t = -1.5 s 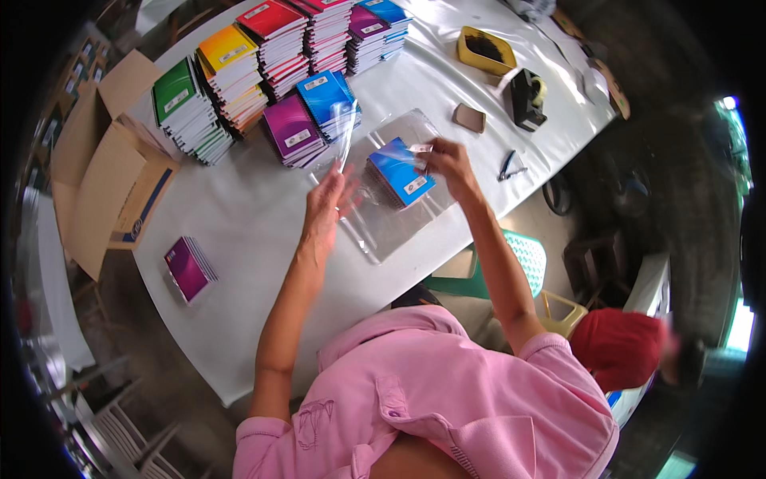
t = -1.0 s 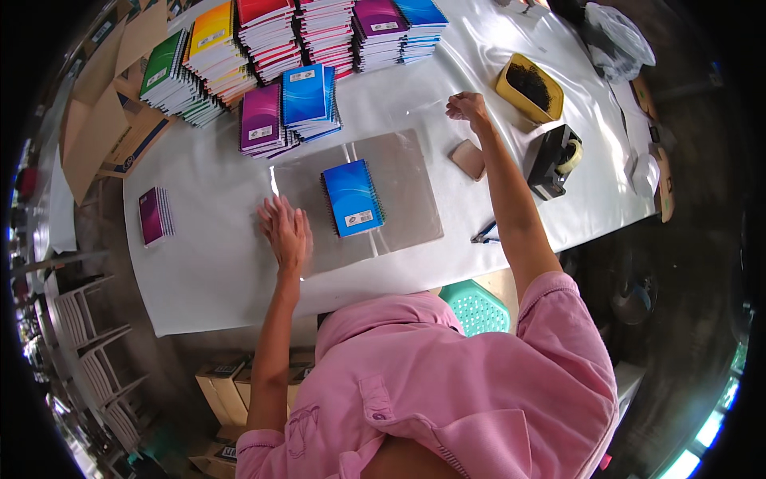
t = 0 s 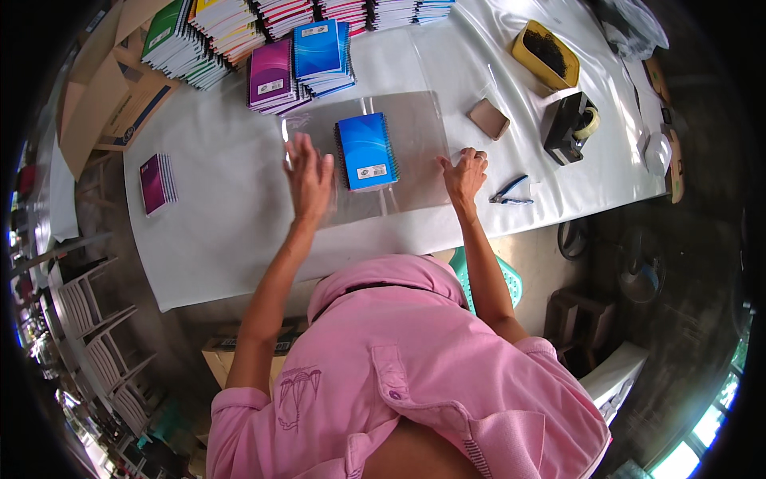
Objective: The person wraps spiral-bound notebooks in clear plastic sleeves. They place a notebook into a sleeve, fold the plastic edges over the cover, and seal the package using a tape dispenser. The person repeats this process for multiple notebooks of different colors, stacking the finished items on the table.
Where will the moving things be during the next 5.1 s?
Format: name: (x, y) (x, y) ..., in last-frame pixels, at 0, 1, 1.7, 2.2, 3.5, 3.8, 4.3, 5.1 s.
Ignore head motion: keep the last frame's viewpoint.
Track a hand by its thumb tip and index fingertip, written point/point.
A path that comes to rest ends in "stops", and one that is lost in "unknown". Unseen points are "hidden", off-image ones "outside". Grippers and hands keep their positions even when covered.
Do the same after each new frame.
clear plastic wrapping sheet: (369, 158) (366, 155) (367, 154) (366, 154) (351, 160) (351, 161) (352, 161) (344, 161)
left hand: (331, 159)/(306, 135) (323, 175)/(308, 153) unknown
right hand: (443, 159)/(457, 156) (432, 159)/(446, 156) (443, 152)/(455, 145) (450, 151)/(447, 147) (389, 169)/(365, 159) (394, 169)/(364, 160) (402, 181)/(363, 174) (396, 179)/(365, 172)

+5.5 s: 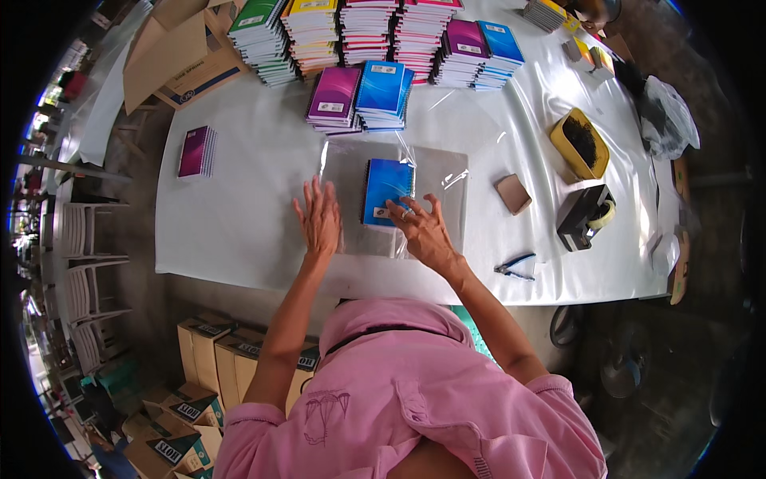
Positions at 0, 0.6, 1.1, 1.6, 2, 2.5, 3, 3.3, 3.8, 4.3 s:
clear plastic wrapping sheet: (373, 195) (366, 196) (378, 192) (389, 192) stops
left hand: (332, 208)/(329, 188) (341, 240)/(333, 213) (352, 177)/(367, 152) (377, 187)/(395, 189) (382, 189)/(403, 187) (386, 187)/(429, 162) (385, 178)/(437, 145) (380, 180)/(432, 142) (377, 180)/(424, 136) (384, 182)/(431, 141)
right hand: (411, 228)/(390, 214) (385, 216)/(382, 211) (376, 218)/(379, 214) (380, 220)/(382, 219) (397, 223)/(394, 212) (396, 228)/(389, 215) (583, 253)/(586, 252) (586, 235)/(583, 238) (574, 253)/(577, 259) (587, 246)/(581, 249)

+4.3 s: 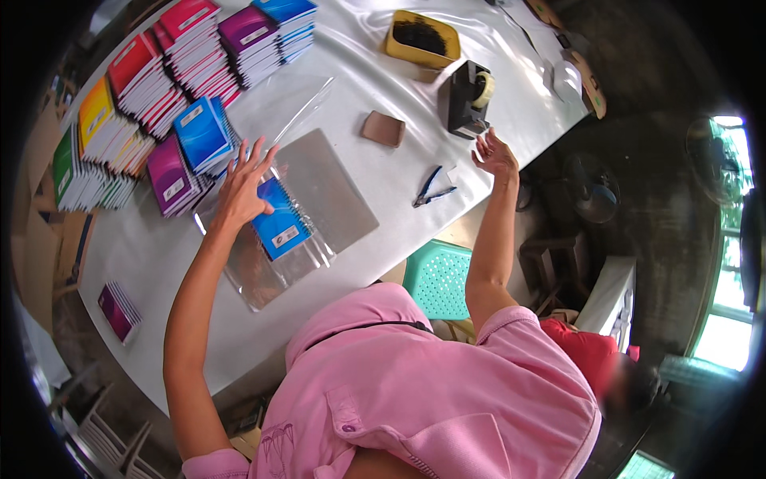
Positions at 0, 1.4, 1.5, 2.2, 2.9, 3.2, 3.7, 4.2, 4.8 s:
clear plastic wrapping sheet: (278, 219) (284, 218) (283, 218) (278, 208) (274, 209) (272, 206) (272, 200) (278, 212) (283, 211)
left hand: (266, 209)/(278, 144) (275, 205)/(275, 140) (274, 202)/(269, 140) (277, 238)/(242, 210) (271, 235)/(267, 212) (268, 224)/(265, 205) (263, 212)/(268, 190) (263, 242)/(268, 201) (253, 244)/(268, 204)
right hand: (489, 127)/(486, 132) (287, 223)/(309, 197) (288, 224)/(311, 198) (294, 235)/(298, 178) (291, 231)/(286, 206) (284, 212)/(285, 199) (282, 202)/(276, 191) (315, 201)/(280, 199) (485, 115)/(481, 119)

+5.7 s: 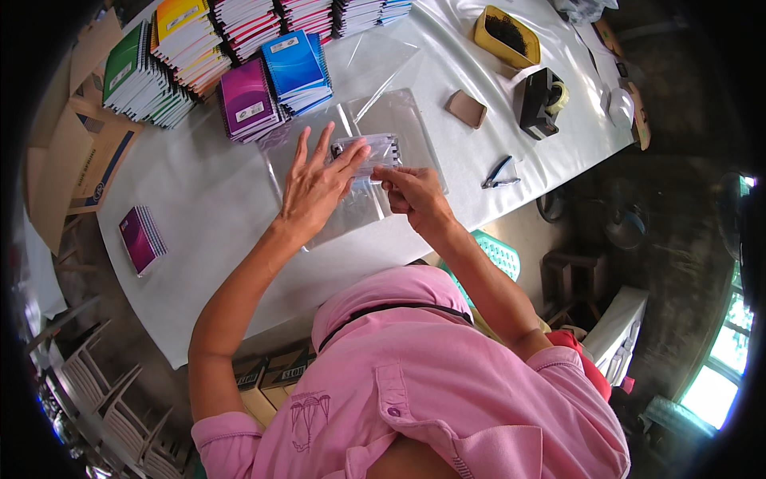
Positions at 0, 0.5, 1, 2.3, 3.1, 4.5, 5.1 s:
stack of spiral notebooks with blue cover: (366, 157) (373, 161) (374, 157) (355, 161) (354, 161) (347, 162) (340, 165)
clear plastic wrapping sheet: (369, 157) (376, 161) (377, 158) (355, 161) (354, 161) (347, 162) (337, 170)
left hand: (343, 179)/(365, 146) (375, 168)/(382, 132) (368, 163)/(349, 99) (328, 143)/(310, 113) (339, 157)/(310, 109) (336, 187)/(286, 134) (351, 187)/(323, 137)
right hand: (378, 169)/(377, 180) (374, 178)/(376, 199) (379, 176)/(354, 166) (375, 199)/(376, 135) (374, 196)/(375, 138) (373, 147)/(351, 143) (328, 167)/(333, 168)

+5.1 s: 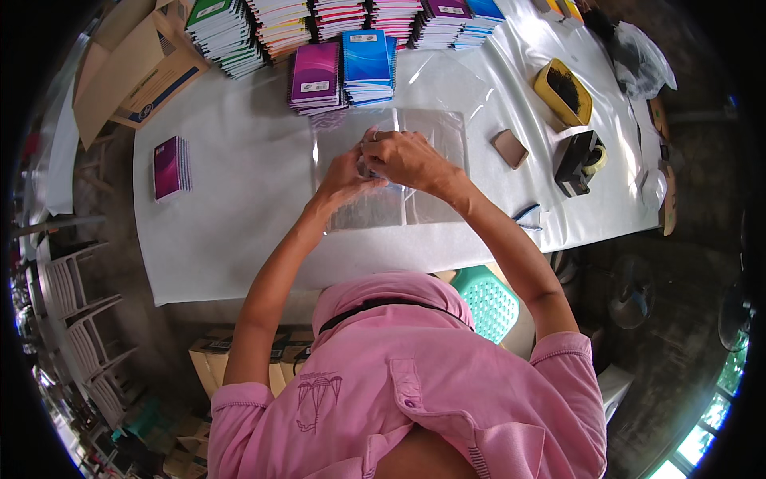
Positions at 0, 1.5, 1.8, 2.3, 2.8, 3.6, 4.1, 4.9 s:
stack of spiral notebooks with blue cover: (383, 162) (397, 157) (395, 156) (388, 155) (376, 157) (393, 177) (392, 177) (395, 184)
clear plastic wrapping sheet: (378, 165) (397, 157) (395, 156) (389, 152) (374, 154) (393, 177) (392, 177) (395, 184)
left hand: (386, 186)/(374, 132) (387, 182)/(377, 131) (386, 182)/(375, 132) (380, 154)/(379, 131) (355, 156)/(365, 170) (402, 164)/(406, 147) (400, 163)/(405, 144) (401, 164)/(416, 138)
right hand: (373, 158)/(377, 160) (427, 167)/(420, 165) (430, 171)/(421, 166) (416, 161)/(427, 117) (402, 163)/(404, 144) (417, 180)/(414, 178) (417, 178)/(415, 177) (430, 199)/(431, 196)

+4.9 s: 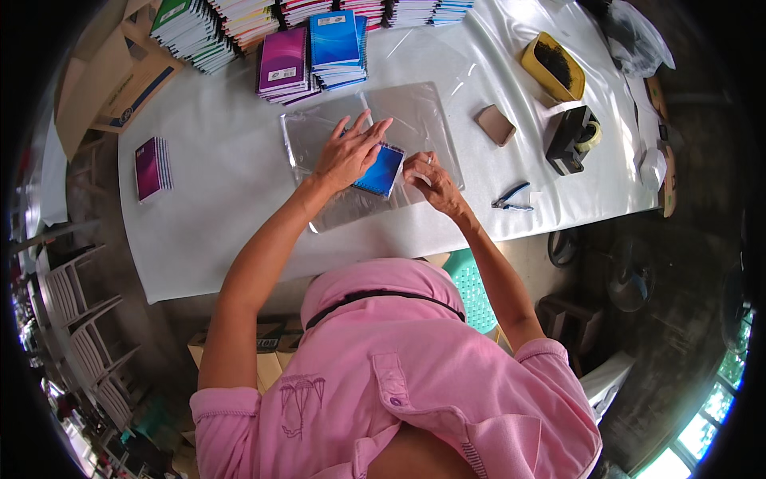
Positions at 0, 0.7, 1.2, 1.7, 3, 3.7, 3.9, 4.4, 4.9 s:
stack of spiral notebooks with blue cover: (371, 166) (360, 160) (360, 164) (360, 162) (359, 161) (356, 160) (358, 160) (372, 154) (336, 151)
clear plastic wrapping sheet: (371, 166) (359, 161) (357, 163) (356, 161) (364, 141) (389, 144) stops
left hand: (377, 146)/(390, 118) (346, 137)/(331, 102) (356, 136)/(339, 97) (357, 135)/(334, 96) (321, 139)/(276, 126) (318, 165)/(299, 167) (339, 166)/(299, 161) (345, 168)/(292, 143) (331, 168)/(328, 116)
right hand: (409, 181)/(410, 178) (375, 149)/(365, 149) (373, 148)/(364, 149) (369, 147)/(360, 141) (381, 155)/(386, 140) (371, 160)/(389, 146) (372, 159)/(389, 150) (397, 142)/(395, 142) (427, 105)/(420, 105)

